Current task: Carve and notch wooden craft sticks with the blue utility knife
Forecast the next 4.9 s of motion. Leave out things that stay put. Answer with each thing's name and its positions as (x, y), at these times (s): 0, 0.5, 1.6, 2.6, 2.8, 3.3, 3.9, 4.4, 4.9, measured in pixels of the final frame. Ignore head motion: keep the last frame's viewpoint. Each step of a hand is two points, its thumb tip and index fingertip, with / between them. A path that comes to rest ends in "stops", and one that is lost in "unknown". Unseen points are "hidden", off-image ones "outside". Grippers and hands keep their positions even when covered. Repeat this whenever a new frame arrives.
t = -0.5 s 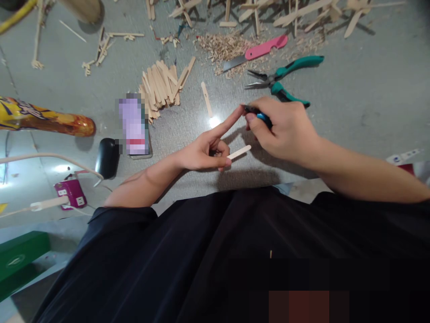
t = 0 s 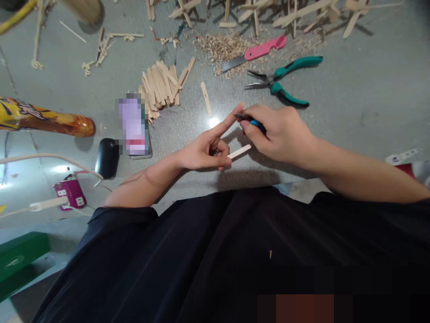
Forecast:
blue utility knife: (255, 124) (256, 119) (242, 115) (244, 126) (243, 124) (265, 107) (261, 102) (227, 124) (234, 137)
wooden craft stick: (239, 152) (238, 151) (238, 151) (238, 148) (239, 148) (221, 149) (215, 134) (209, 117) (206, 117)
left hand: (233, 168)/(245, 109) (235, 166)/(248, 108) (232, 166)/(246, 111) (236, 164)/(235, 105) (238, 162)/(236, 108) (211, 165)/(226, 142) (219, 152)/(237, 120) (213, 113)/(204, 117) (218, 113)/(203, 123)
right hand: (242, 124)/(236, 126) (244, 119)/(236, 122) (243, 119)/(228, 108) (241, 117)/(235, 93) (239, 116)/(237, 92) (261, 81)/(265, 71) (243, 97)/(255, 82) (203, 100)/(219, 102) (205, 125)/(216, 124)

